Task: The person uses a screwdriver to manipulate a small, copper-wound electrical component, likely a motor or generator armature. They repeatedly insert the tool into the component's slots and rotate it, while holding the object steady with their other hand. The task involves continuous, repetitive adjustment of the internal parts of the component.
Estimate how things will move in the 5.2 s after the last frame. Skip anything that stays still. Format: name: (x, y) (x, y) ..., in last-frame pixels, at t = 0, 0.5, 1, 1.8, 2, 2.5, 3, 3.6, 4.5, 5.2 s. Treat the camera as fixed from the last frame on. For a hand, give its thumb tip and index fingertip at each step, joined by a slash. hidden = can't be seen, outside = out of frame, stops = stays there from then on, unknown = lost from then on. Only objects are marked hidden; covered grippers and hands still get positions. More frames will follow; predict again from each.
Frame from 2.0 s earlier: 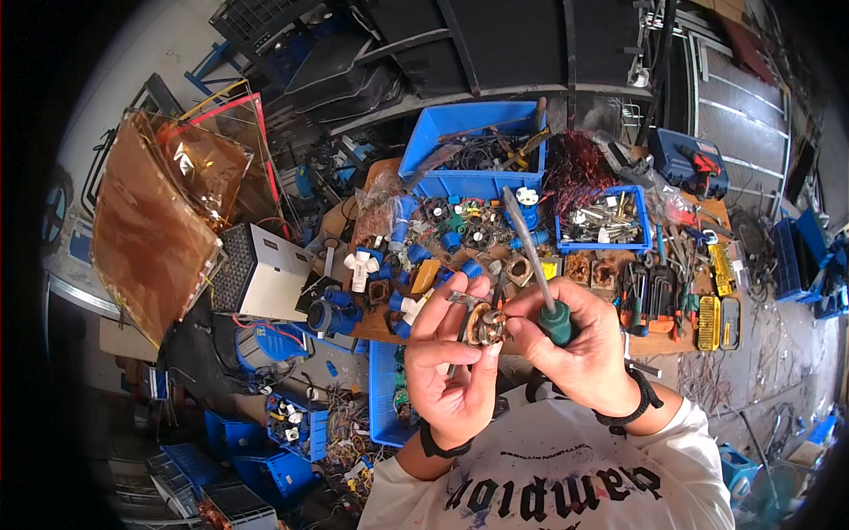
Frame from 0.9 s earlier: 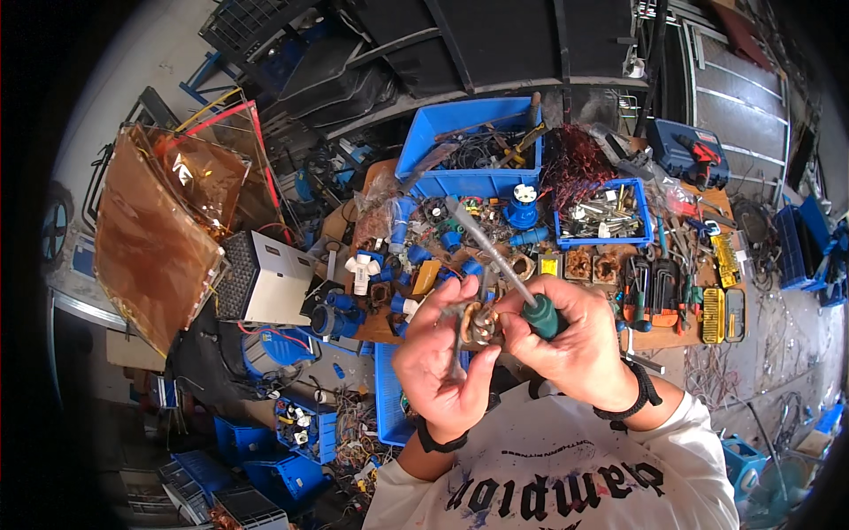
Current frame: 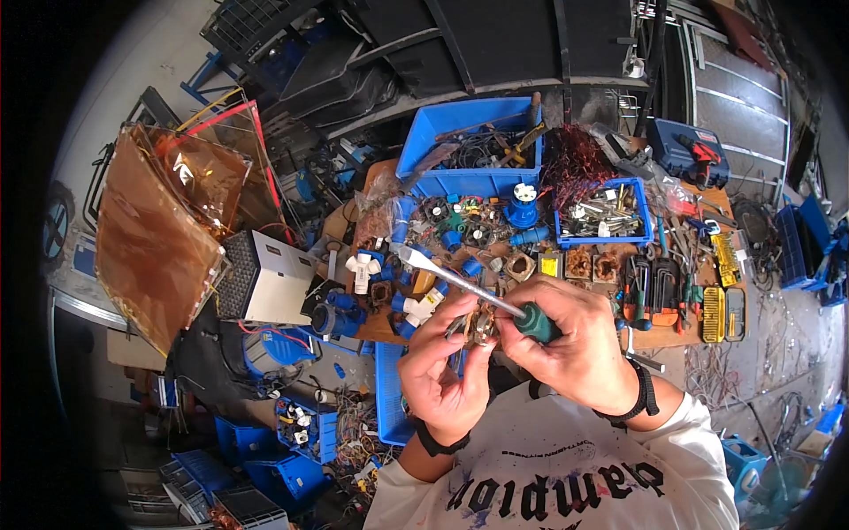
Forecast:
small copper-wound motor part with metal bracket: (480, 325) (484, 327) (489, 324) (452, 328) (454, 332) (474, 338) (481, 336) (480, 351) (483, 352) (477, 357)
green-handled flathead screwdriver: (501, 303) (492, 305) (497, 302) (551, 322) (566, 346) (587, 352) (595, 354) (584, 352) stops
left hand: (492, 340)/(451, 337) (490, 339)/(459, 331) (499, 344)/(445, 278) (425, 321)/(470, 287) (427, 324)/(471, 292) (459, 332)/(487, 298) (487, 338)/(503, 308) (459, 340)/(505, 324) (477, 348)/(502, 329) (449, 339)/(504, 330)
right hand: (507, 330)/(512, 311) (500, 342)/(509, 308) (509, 329)/(517, 301) (570, 357)/(565, 327) (592, 372)/(574, 339) (626, 373)/(607, 345) (644, 378)/(629, 356) (612, 373)/(598, 348) (611, 379)/(599, 359) (623, 374)/(609, 350)

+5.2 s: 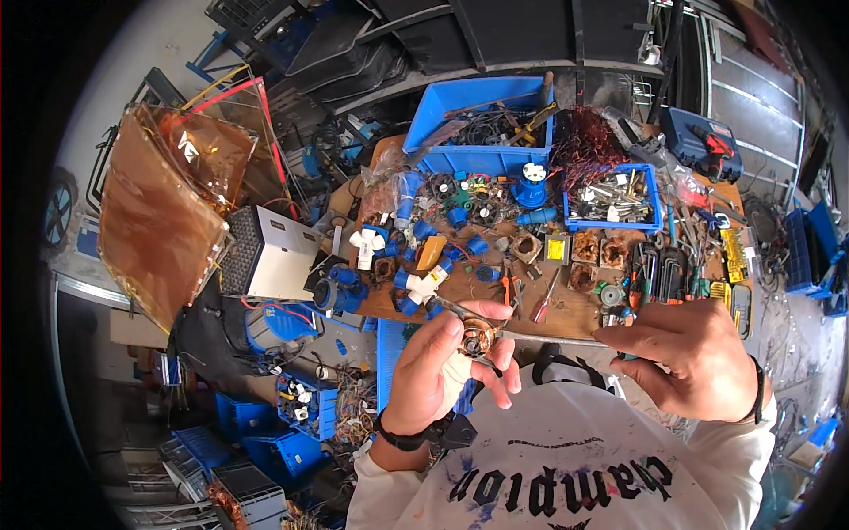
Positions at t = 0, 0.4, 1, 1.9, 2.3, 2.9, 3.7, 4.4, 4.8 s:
small copper-wound motor part with metal bracket: (475, 337) (475, 342) (470, 352) (457, 352) (446, 332) (442, 326) (439, 329) (438, 338) (422, 338)
green-handled flathead screwdriver: (590, 343) (593, 353) (581, 374) (581, 381) (559, 374) (542, 363) (534, 372) (542, 359) (535, 373)
left hand: (446, 316)/(505, 309) (441, 314)/(507, 315) (437, 322)/(504, 331) (427, 352)/(486, 321) (430, 343)/(460, 296) (426, 340)/(446, 288) (432, 347)/(439, 291) (440, 368)/(435, 309) (414, 365)/(413, 303)
right hand: (628, 363)/(615, 336) (628, 379)/(617, 350) (623, 394)/(608, 367) (614, 406)/(605, 374) (583, 410)/(574, 371) (557, 406)/(552, 370) (557, 411)/(543, 382) (566, 400)/(556, 370) (562, 412)/(548, 382)

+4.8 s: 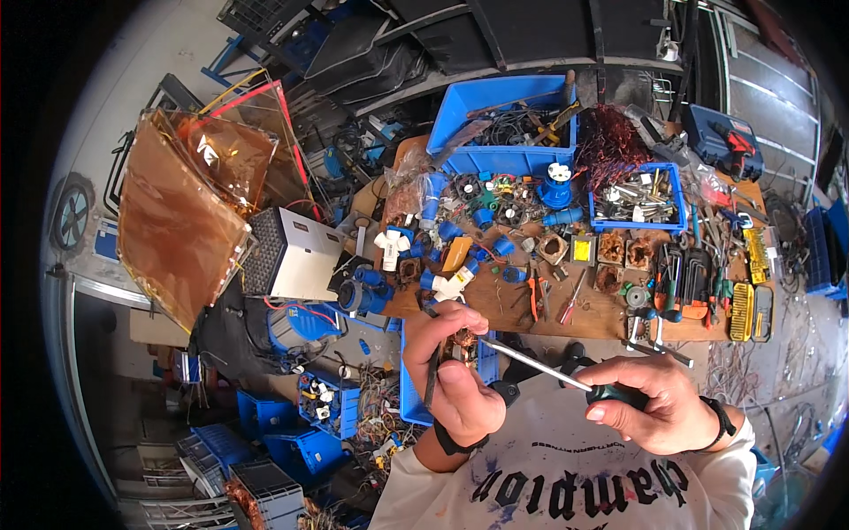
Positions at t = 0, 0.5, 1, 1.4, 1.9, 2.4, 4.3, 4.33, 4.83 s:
small copper-wound motor part with metal bracket: (459, 346) (459, 352) (457, 351) (442, 338) (436, 336) (430, 336) (445, 308) stops
green-handled flathead screwdriver: (568, 379) (564, 387) (553, 389) (529, 375) (522, 380) (519, 361) (547, 349) (547, 350) (533, 351)
left hand: (451, 373)/(449, 310) (456, 373)/(455, 318) (459, 363)/(452, 318) (444, 348)/(435, 308) (438, 348)/(429, 307) (432, 345)/(424, 308) (410, 317)/(460, 281) (413, 318)/(460, 282) (417, 319)/(460, 296)
right hand: (593, 418)/(580, 387) (587, 423)/(574, 390) (572, 426)/(557, 396) (543, 413)/(539, 377) (544, 415)/(527, 399) (538, 394)/(532, 362) (574, 379)/(566, 343) (574, 381)/(566, 344) (551, 384)/(543, 354)

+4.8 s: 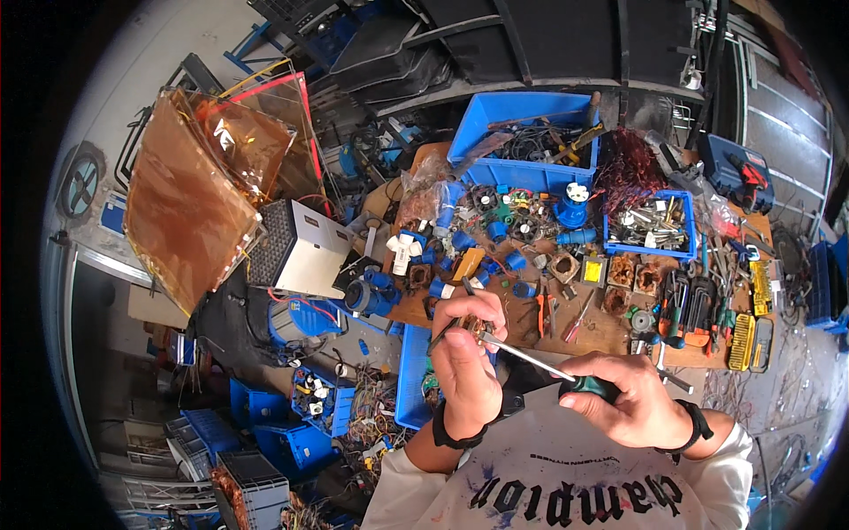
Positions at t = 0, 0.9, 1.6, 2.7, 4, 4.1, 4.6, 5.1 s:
small copper-wound motor part with metal bracket: (474, 330) (474, 334) (466, 341) (473, 328) (485, 340) (487, 341) (478, 344) (477, 333)
green-handled flathead screwdriver: (552, 370) (559, 375) (550, 365) (556, 359) (581, 372) (582, 372) (569, 381) (561, 371)
left hand: (451, 334)/(488, 313) (448, 337)/(490, 308) (420, 363)/(482, 315) (410, 343)/(484, 304) (443, 348)/(504, 321) (457, 358)/(507, 322) (467, 367)/(500, 328) (453, 353)/(498, 316)
right hand: (567, 402)/(561, 374) (576, 407)/(574, 376) (564, 397)/(560, 367) (579, 389)/(577, 357) (603, 407)/(600, 375) (608, 408)/(604, 376) (588, 414)/(585, 386) (578, 392)/(560, 385)

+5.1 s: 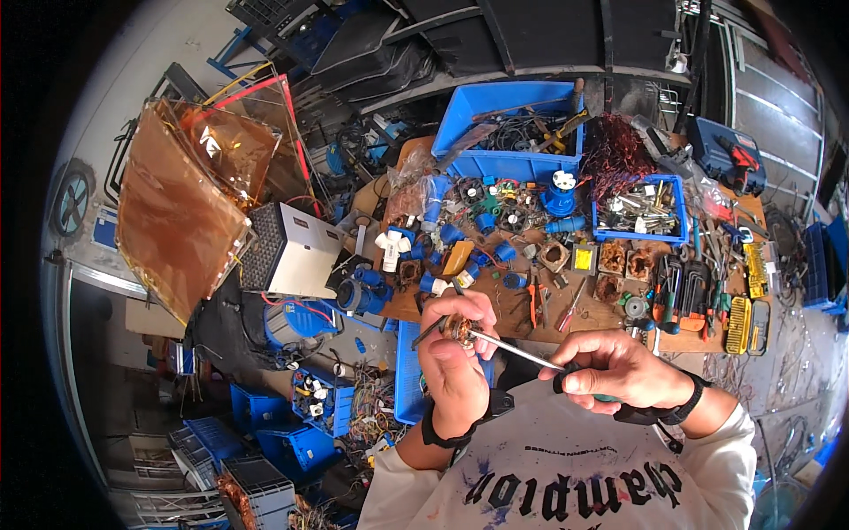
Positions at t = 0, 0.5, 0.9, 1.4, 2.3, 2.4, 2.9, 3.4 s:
small copper-wound motor part with metal bracket: (456, 330) (455, 326) (451, 325) (467, 325) (479, 340) (478, 341) (483, 330) (499, 318)
green-handled flathead screwdriver: (547, 364) (539, 362) (533, 363) (567, 349) (573, 362) (570, 364) (561, 358) (571, 338)
left hand: (430, 351)/(479, 311) (401, 346)/(470, 305) (388, 342)/(465, 297) (394, 310)/(481, 287) (452, 363)/(500, 308) (472, 367)/(498, 312) (537, 335)/(499, 301) (475, 321)/(514, 283)
right hand: (565, 385)/(547, 378) (550, 392)/(548, 362) (556, 394)/(536, 378) (582, 384)/(583, 345) (596, 390)/(591, 357) (589, 393)/(586, 361) (571, 391)/(568, 362) (581, 371)/(580, 342)

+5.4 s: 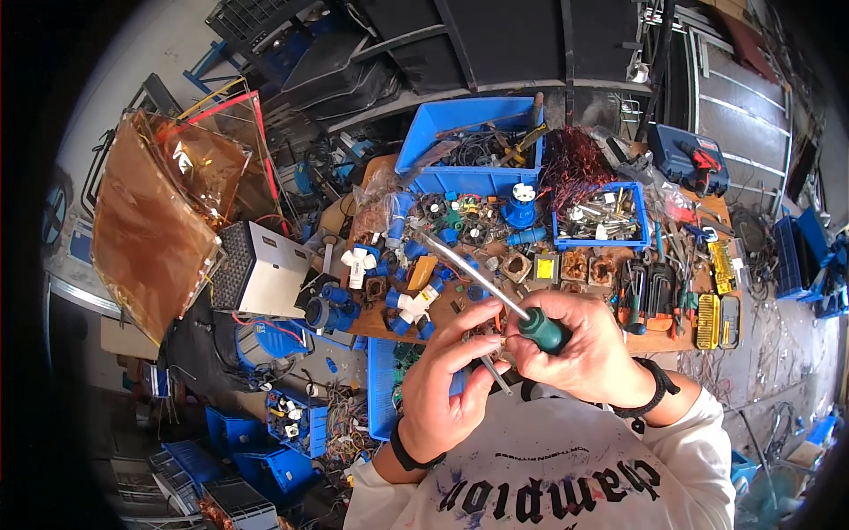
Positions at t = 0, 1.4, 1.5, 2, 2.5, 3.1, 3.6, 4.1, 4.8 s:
small copper-wound motor part with metal bracket: (492, 347) (489, 367) (493, 363) (497, 357) (492, 356) (489, 374) (493, 377) (500, 366) (475, 342)
green-handled flathead screwdriver: (507, 301) (510, 318) (509, 315) (507, 324) (499, 308) (490, 356) (487, 371) (493, 339) (509, 313)
left hand: (496, 365)/(490, 336) (499, 390)/(463, 345) (500, 387)/(465, 338) (509, 384)/(475, 338) (497, 388)/(468, 349) (489, 393)/(475, 370) (494, 390)/(484, 368) (500, 379)/(491, 357) (485, 372)/(450, 334)
right hand: (521, 350)/(519, 343) (508, 365)/(509, 353) (512, 360)/(511, 349) (516, 361)/(516, 331) (513, 346)/(512, 336) (510, 373)/(507, 349) (507, 387)/(505, 349) (508, 367)/(506, 333) (503, 350)/(504, 326)

